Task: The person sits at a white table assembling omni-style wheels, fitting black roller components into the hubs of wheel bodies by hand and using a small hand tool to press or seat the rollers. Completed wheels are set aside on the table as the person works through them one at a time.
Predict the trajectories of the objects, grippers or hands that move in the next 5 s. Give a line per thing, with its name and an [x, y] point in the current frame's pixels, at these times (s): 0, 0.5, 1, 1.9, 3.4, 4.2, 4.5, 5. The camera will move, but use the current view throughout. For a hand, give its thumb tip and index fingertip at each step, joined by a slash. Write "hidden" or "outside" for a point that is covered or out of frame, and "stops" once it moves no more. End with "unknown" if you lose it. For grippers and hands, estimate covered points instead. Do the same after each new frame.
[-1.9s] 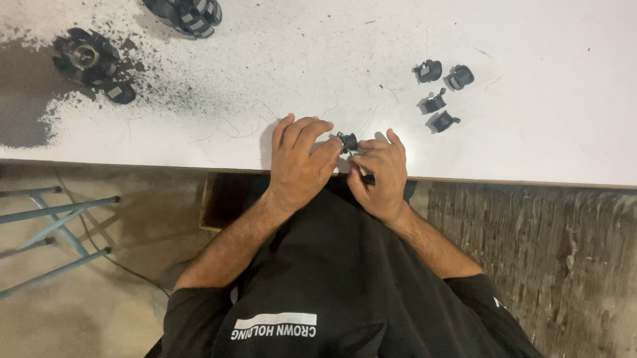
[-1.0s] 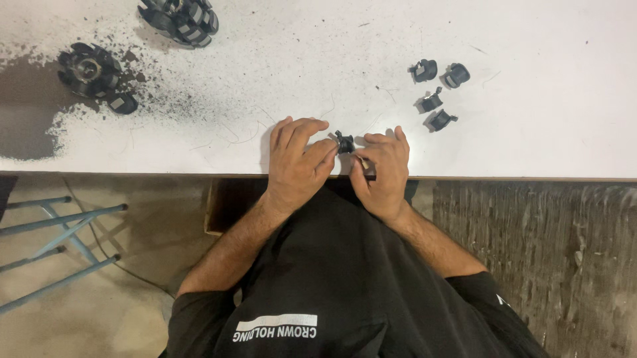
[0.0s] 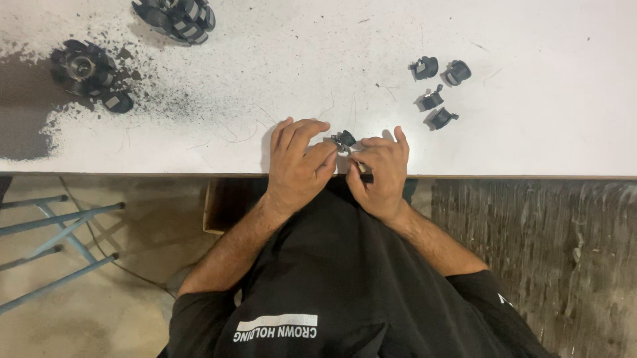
small blade with taped handle: [358, 164] [356, 166] [355, 167] [356, 169] [356, 126] [353, 126] [352, 126] [365, 123]
left hand: [332, 152]/[331, 148] [336, 153]/[333, 153] [334, 151]/[330, 149] [330, 152]/[329, 148] [339, 130]/[336, 130] [317, 146]/[318, 144] [327, 145]/[326, 141] [325, 147]/[321, 143]
right hand: [353, 162]/[356, 156] [348, 163]/[350, 155] [347, 165]/[349, 157] [351, 162]/[352, 161] [344, 155]/[352, 134] [337, 156]/[348, 138] [337, 158]/[346, 137] [352, 149]/[355, 135]

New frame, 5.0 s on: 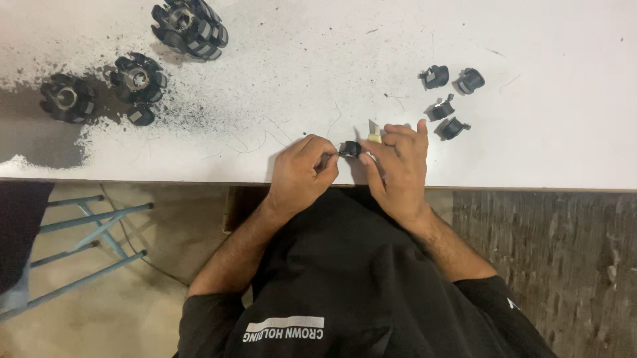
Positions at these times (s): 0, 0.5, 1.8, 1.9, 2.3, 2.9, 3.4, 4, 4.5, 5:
small blade with taped handle: [374, 133] [362, 178] [412, 122] [389, 129] [428, 114] [478, 104] [462, 114] [374, 136] [362, 135] [369, 180]
small black roller component: [350, 149] [348, 151] [442, 95] stops
small black roller component: [140, 115] [140, 115] [227, 125] [283, 118] [412, 97] [334, 120] [265, 140] [356, 155] stops
left hand: [334, 157]/[330, 153] [336, 163]/[330, 159] [215, 120]/[212, 118] [244, 123]/[240, 116] [342, 173]/[336, 144] [409, 129]/[413, 96] [273, 144]/[268, 133] [364, 171]/[349, 147] [339, 168]/[345, 154] [343, 170]/[340, 163]
right hand: [362, 160]/[365, 146] [355, 174]/[356, 166] [413, 135]/[406, 132] [395, 148]/[384, 142] [418, 138]/[417, 126] [466, 128]/[465, 115] [449, 136]/[450, 125] [374, 171]/[369, 147] [346, 173]/[354, 143] [364, 179]/[372, 171]

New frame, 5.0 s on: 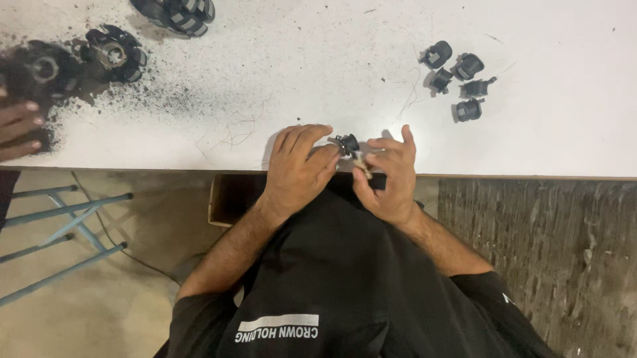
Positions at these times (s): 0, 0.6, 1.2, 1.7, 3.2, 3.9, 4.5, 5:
small blade with taped handle: [363, 167] [358, 169] [357, 172] [356, 169] [359, 128] [368, 157] [373, 157] [520, 98]
small black roller component: [347, 144] [347, 145] [344, 144] [345, 145] [350, 147] [355, 148] [362, 137] hidden
left hand: [337, 157]/[334, 149] [338, 159]/[338, 154] [334, 153]/[333, 148] [334, 156]/[337, 149] [343, 158]/[342, 150] [344, 153]/[333, 151] [352, 152]/[346, 151] [278, 142]/[280, 139]
right hand: [358, 166]/[367, 158] [352, 165]/[355, 161] [351, 168]/[355, 167] [352, 163]/[353, 164] [349, 163]/[356, 141] [363, 161]/[367, 155] [367, 153]/[370, 143] [382, 101]/[381, 92]

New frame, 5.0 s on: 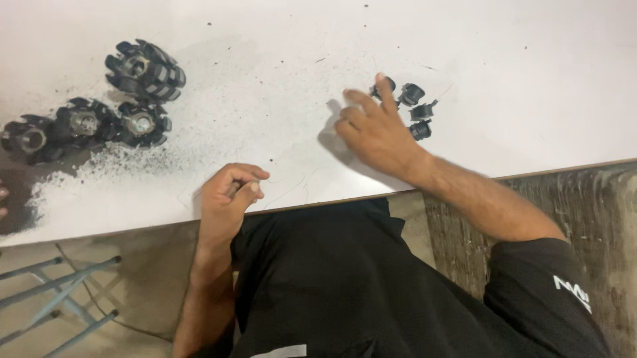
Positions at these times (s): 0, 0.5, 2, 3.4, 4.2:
small blade with taped handle: [460, 114] [596, 33] [341, 161] [354, 158] [339, 182]
black wheel body with metal hub: [134, 67] [134, 67] [137, 62] [288, 171] [317, 177]
black wheel body with metal hub: [156, 77] [156, 77] [161, 71] [182, 153] [182, 153]
black wheel body with metal hub: [172, 84] [172, 84] [176, 79] [202, 168] [202, 168]
left hand: [256, 183]/[257, 180] [186, 210]/[187, 207] outside [313, 199]/[272, 138] [318, 181]/[312, 171]
right hand: [345, 133]/[343, 126] [593, 42]/[605, 25] [342, 166]/[338, 162] [355, 167]/[368, 152] [335, 183]/[341, 177]

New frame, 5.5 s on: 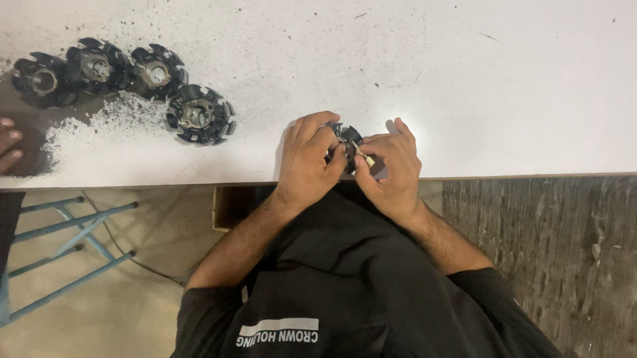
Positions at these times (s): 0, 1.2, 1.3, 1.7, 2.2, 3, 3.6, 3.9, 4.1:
small blade with taped handle: [364, 156] [366, 145] [366, 146] [364, 153] [359, 160] [356, 166] [607, 109] [529, 92] [522, 95]
left hand: [340, 149]/[334, 146] [329, 139]/[327, 129] [324, 145]/[325, 135] [328, 147]/[328, 136] [328, 150]/[326, 140] [325, 154]/[326, 144] [127, 153]/[95, 142] [230, 120]/[146, 80] [223, 116]/[146, 62]
right hand: [357, 157]/[364, 150] [359, 143]/[366, 138] [358, 144]/[365, 138] [357, 153]/[360, 147] [352, 158]/[355, 152] [350, 158]/[347, 152] [591, 122]/[600, 114] [533, 108]/[539, 101] [522, 109]/[530, 104]

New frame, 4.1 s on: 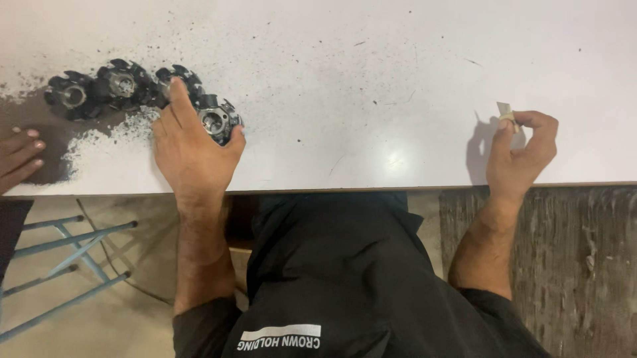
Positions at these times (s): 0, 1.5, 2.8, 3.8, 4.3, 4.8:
small blade with taped handle: [507, 114] [363, 170] [360, 171] [366, 162] [354, 177] [353, 176]
black wheel body with metal hub: [213, 120] [338, 166] [339, 163] [335, 165] [339, 173] [339, 172]
left hand: [235, 131]/[171, 81] [339, 169]/[333, 157] [337, 164]/[333, 159] [327, 163]/[326, 155] [329, 165]/[327, 154] [323, 168]/[324, 161]
right hand: [508, 126]/[515, 122] [359, 171]/[365, 165] [353, 172]/[356, 164] [357, 160]/[362, 154] [350, 178]/[354, 171] [347, 177]/[351, 171]

